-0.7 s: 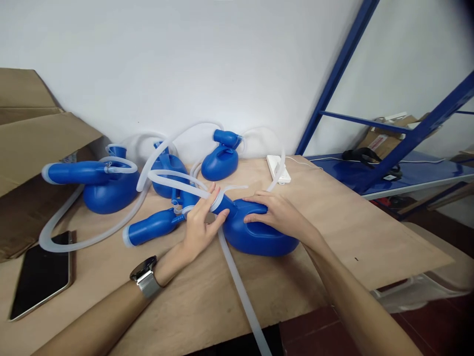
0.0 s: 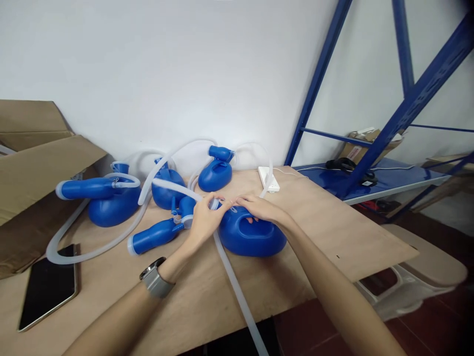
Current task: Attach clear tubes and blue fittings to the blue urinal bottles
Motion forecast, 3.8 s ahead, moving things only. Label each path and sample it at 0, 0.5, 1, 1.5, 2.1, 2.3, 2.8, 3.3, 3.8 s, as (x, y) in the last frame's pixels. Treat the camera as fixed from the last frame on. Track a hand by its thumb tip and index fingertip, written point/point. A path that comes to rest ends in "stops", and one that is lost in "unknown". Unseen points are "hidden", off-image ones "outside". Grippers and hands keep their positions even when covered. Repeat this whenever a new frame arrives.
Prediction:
right hand: (232, 195)/(231, 202) (229, 210)/(229, 206) stops

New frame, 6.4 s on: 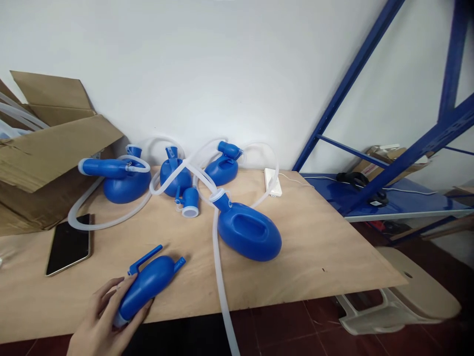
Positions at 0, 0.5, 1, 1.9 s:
clear tube with cap: (218, 272) hidden hidden (333, 207)
blue funnel fitting: (148, 284) (149, 283) (157, 264) (149, 227)
left hand: (138, 304)/(137, 275) (142, 298)/(137, 273) (154, 278)/(143, 252) (144, 243)/(140, 221)

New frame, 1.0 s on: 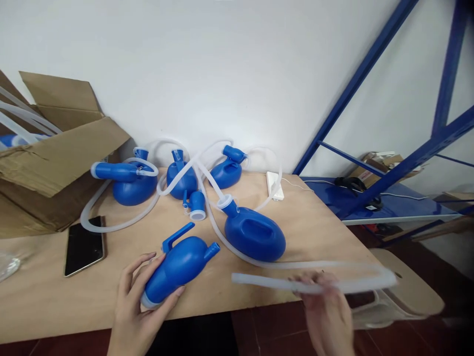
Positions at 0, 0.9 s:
blue funnel fitting: (178, 268) (170, 235)
left hand: (174, 280)/(164, 257) (164, 247)/(161, 228)

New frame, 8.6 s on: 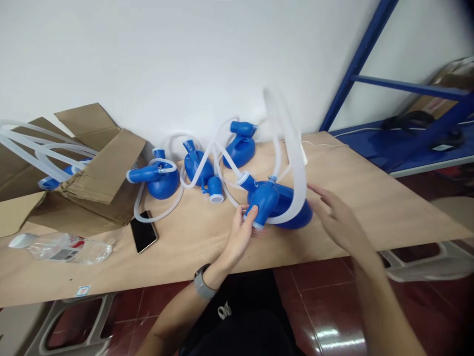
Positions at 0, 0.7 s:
clear tube with cap: (294, 153) (290, 141)
blue funnel fitting: (264, 201) (268, 186)
left hand: (258, 204)/(254, 209) (239, 197)/(241, 196)
right hand: (300, 201)/(299, 188) (290, 205)/(291, 195)

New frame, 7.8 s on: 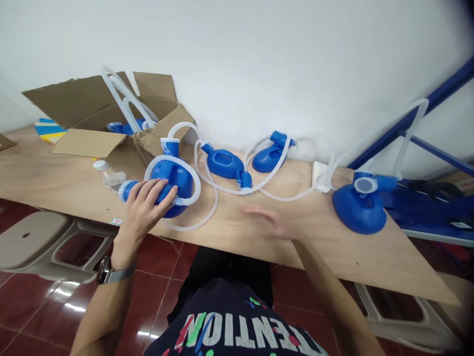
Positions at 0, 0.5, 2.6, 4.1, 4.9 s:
blue urinal bottle: (173, 184) (161, 193) (190, 201) (256, 201) (262, 197)
blue funnel fitting: (146, 193) (135, 205) (161, 238) (231, 188) (225, 196)
clear tube with cap: (206, 220) (202, 216) (233, 206) (291, 258) (302, 254)
blue urinal bottle: (224, 163) (220, 161) (224, 149) (234, 149) (234, 149)
clear round lid: (123, 191) (111, 203) (140, 226) (229, 175) (221, 175)
left hand: (170, 200)/(179, 189) (158, 208)/(166, 198) (182, 245)/(190, 244) (232, 202)/(241, 193) (223, 209)/(237, 209)
right hand: (251, 241)/(242, 215) (236, 179)/(228, 169) (228, 158)/(229, 146) (251, 212)/(249, 195) (279, 214)/(265, 198)

